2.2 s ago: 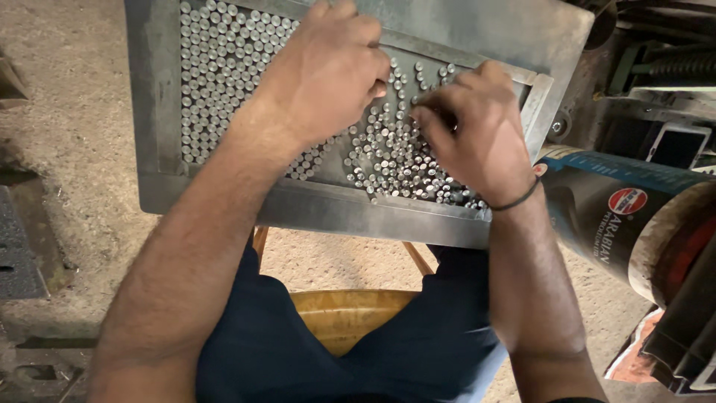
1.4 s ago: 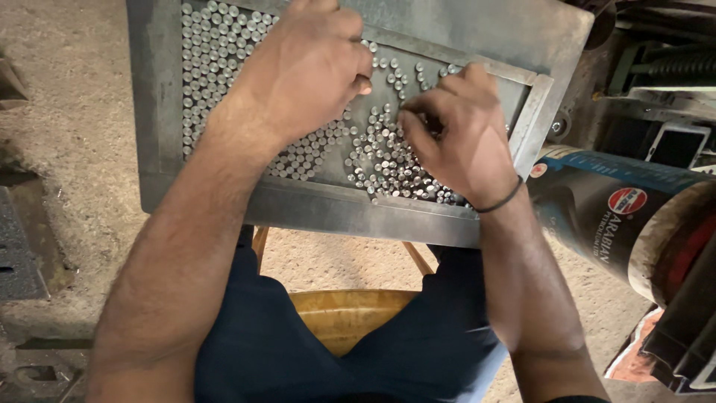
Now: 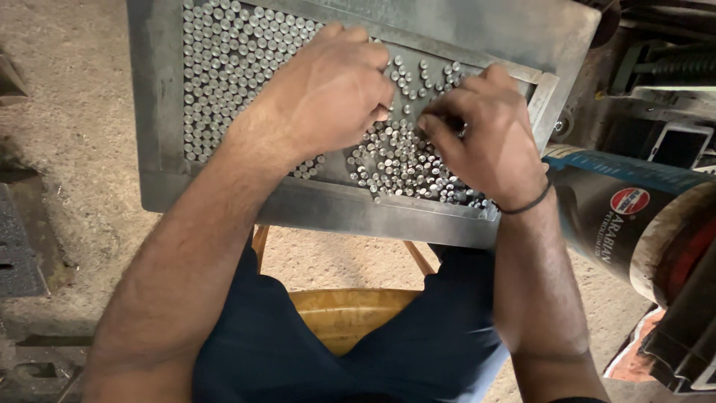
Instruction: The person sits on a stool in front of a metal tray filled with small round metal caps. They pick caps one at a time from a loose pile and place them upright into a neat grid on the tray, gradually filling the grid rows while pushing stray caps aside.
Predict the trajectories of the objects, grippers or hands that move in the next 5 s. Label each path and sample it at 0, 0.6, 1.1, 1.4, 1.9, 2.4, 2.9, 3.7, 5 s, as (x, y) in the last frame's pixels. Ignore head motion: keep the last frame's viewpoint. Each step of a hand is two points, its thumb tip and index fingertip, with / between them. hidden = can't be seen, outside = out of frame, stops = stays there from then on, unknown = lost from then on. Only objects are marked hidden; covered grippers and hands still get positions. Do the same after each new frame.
left hand: (384, 116)/(374, 109) (393, 129)/(383, 118) (382, 113)/(372, 99) (382, 122)/(373, 105) (377, 88)/(370, 82) (385, 92)/(368, 77) (343, 128)/(341, 121) (339, 111)/(323, 94) (324, 104)/(326, 105)
right hand: (426, 120)/(431, 115) (424, 127)/(434, 122) (410, 135)/(423, 131) (402, 135)/(409, 133) (391, 143)/(389, 130) (534, 94)/(509, 81) (379, 127)/(388, 123) (369, 143)/(373, 137) (383, 229)/(373, 203)

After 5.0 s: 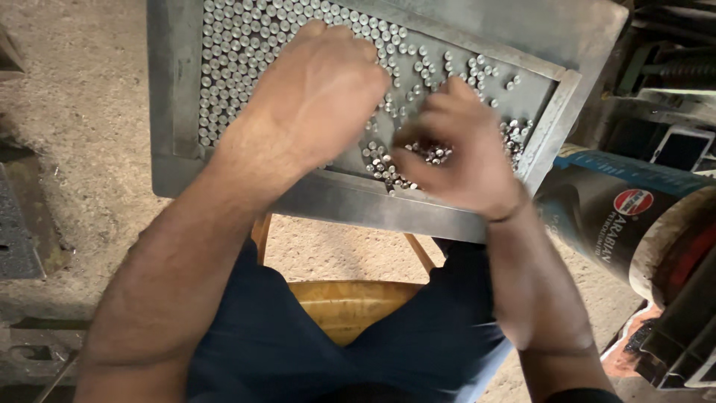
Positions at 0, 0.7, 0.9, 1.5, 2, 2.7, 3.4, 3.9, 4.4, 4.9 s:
left hand: (358, 94)/(359, 96) (380, 135)/(378, 134) (372, 129)/(372, 125) (376, 145)/(373, 145) (380, 141)/(377, 139) (378, 160)/(373, 159) (375, 157)/(372, 159) (386, 165)/(381, 166) (395, 152)/(390, 153) (401, 157)/(394, 158)
right hand: (418, 217)/(410, 192) (405, 161)/(404, 145) (415, 141)/(416, 132) (421, 160)/(422, 152) (412, 170)/(420, 161) (435, 137)/(440, 133) (479, 153)/(478, 157) (447, 157)/(443, 145) (443, 143)/(447, 136) (450, 136)/(457, 131)

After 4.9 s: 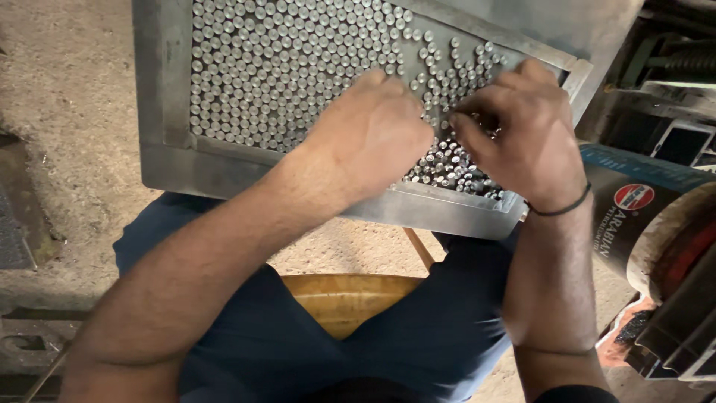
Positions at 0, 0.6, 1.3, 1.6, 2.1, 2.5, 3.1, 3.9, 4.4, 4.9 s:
left hand: (405, 141)/(397, 142) (391, 111)/(389, 109) (404, 96)/(401, 82) (399, 81)/(388, 68) (386, 91)/(382, 89) (385, 93)/(384, 91) (376, 101)/(382, 93) (383, 63)/(374, 59) (393, 55)/(382, 48) (408, 117)/(402, 114)
right hand: (455, 120)/(463, 114) (439, 138)/(437, 126) (452, 106)/(447, 95) (432, 115)/(434, 106) (446, 109)/(454, 103) (465, 91)/(476, 87) (546, 65)/(545, 62) (480, 75)/(470, 46) (465, 123)/(472, 111) (440, 130)/(441, 118)

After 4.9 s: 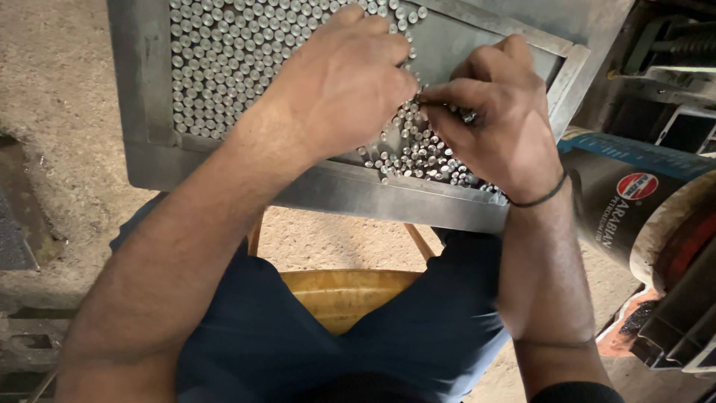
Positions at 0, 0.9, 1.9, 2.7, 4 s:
left hand: (396, 101)/(390, 99) (438, 61)/(431, 59) (426, 108)/(426, 103) (440, 113)/(436, 111) (433, 109)/(433, 105)
right hand: (430, 114)/(431, 101) (449, 90)/(460, 69) (494, 107)/(496, 98) (515, 99)/(514, 94) (486, 112)/(493, 110)

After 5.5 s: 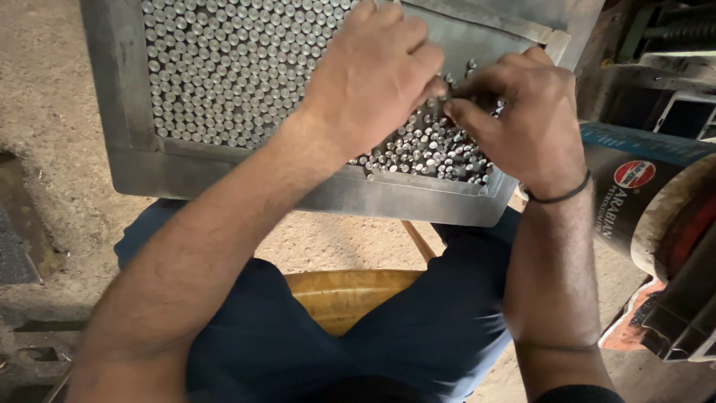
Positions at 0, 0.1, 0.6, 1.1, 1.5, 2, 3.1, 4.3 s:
left hand: (437, 88)/(418, 68) (424, 73)/(410, 62) (428, 82)/(415, 76) (422, 87)/(412, 72) (409, 86)/(405, 79) (428, 105)/(422, 98) (419, 102)/(419, 91) (398, 124)/(398, 125)
right hand: (456, 105)/(469, 99) (452, 109)/(462, 103) (454, 105)/(465, 103) (456, 106)/(464, 102) (446, 113)/(454, 107) (451, 118)/(459, 107) (446, 139)/(449, 127) (612, 54)/(592, 58)

